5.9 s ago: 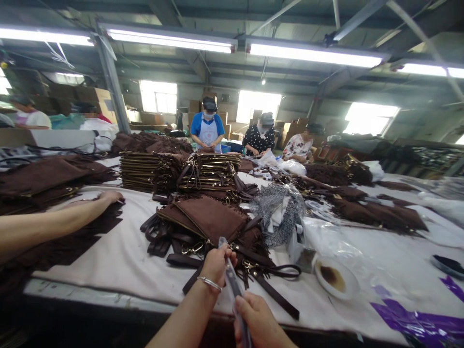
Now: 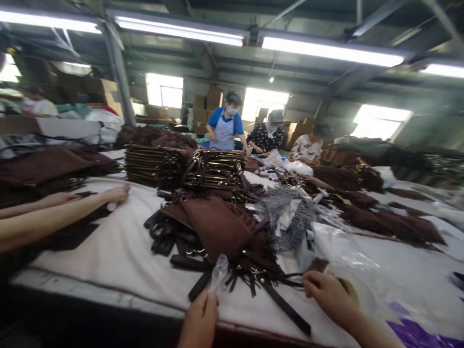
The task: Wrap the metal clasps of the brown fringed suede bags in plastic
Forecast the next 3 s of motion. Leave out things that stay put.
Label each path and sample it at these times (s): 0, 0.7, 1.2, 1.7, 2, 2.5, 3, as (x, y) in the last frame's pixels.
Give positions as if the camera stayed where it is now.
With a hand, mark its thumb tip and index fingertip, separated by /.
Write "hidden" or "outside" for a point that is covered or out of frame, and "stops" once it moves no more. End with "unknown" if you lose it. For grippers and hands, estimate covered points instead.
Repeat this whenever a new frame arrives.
brown wrist strap with plastic-covered clasp: hidden (200, 308) (199, 306) (214, 300) (215, 303) (217, 307) (232, 307)
right hand: (304, 281)/(304, 292) (208, 303)/(206, 314) (209, 303)/(206, 314) (223, 310)/(220, 310) (221, 307)/(221, 306) (223, 305)/(218, 299) (232, 300)/(235, 315)

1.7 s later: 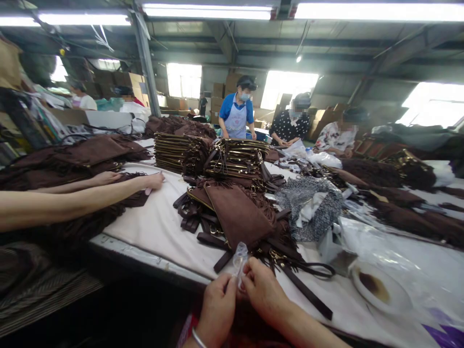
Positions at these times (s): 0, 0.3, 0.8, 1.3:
brown wrist strap with plastic-covered clasp: (239, 270) (239, 273) (242, 276) (256, 277)
left hand: (236, 277)/(240, 291) (240, 277)/(243, 292) (240, 277)/(247, 301) (245, 280)/(247, 305)
right hand: (247, 279)/(244, 279) (244, 277)/(244, 276) (246, 275)/(242, 270) (257, 271)/(258, 284)

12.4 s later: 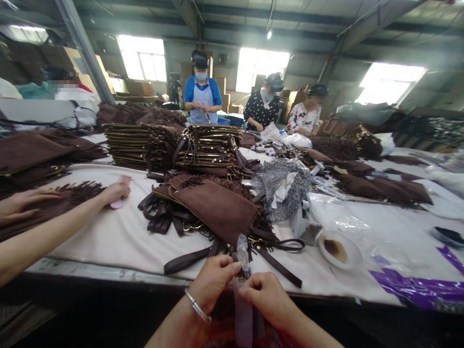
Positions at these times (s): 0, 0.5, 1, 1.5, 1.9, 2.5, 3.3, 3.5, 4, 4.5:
small clear plastic sleeve: (243, 307) (243, 309) (241, 311) (246, 312) (243, 310) (240, 309) (239, 307) (238, 305) (237, 302) (238, 293)
left hand: (244, 264)/(235, 274) (241, 265)/(232, 274) (240, 265)/(232, 274) (241, 266)/(237, 270) (244, 265)/(237, 278) (245, 265)/(240, 276) (244, 267)/(241, 276) (244, 268)/(237, 278) (242, 266)/(235, 276) (233, 262)/(234, 275)
right hand: (244, 293)/(246, 302) (242, 291)/(247, 300) (240, 294)/(245, 301) (247, 297)/(251, 310) (246, 298)/(250, 307) (243, 294)/(247, 304) (241, 290)/(247, 300) (241, 289)/(244, 298) (241, 289)/(238, 294) (236, 273)/(236, 281)

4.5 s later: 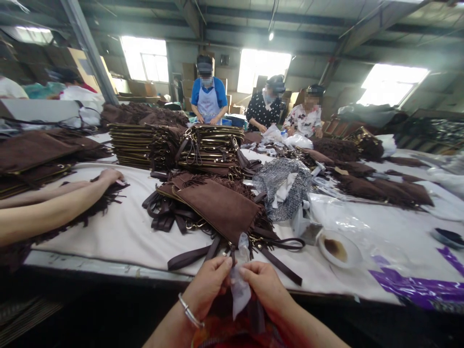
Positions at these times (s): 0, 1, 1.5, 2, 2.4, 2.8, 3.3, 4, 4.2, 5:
small clear plastic sleeve: (240, 288) (235, 277) (233, 272) (238, 274) (237, 277) (235, 277) (228, 278) (231, 300) (229, 302) (223, 308)
left hand: (235, 258)/(236, 271) (229, 256)/(231, 258) (235, 268)/(230, 277) unknown
right hand: (238, 268)/(237, 277) (237, 270)/(242, 279) (235, 267)/(239, 276) (237, 276)/(239, 276) (241, 278)/(245, 275) (239, 280)/(237, 277) (238, 290)/(231, 277) (237, 267)/(242, 283) (236, 255)/(238, 269) (228, 254)/(230, 257)

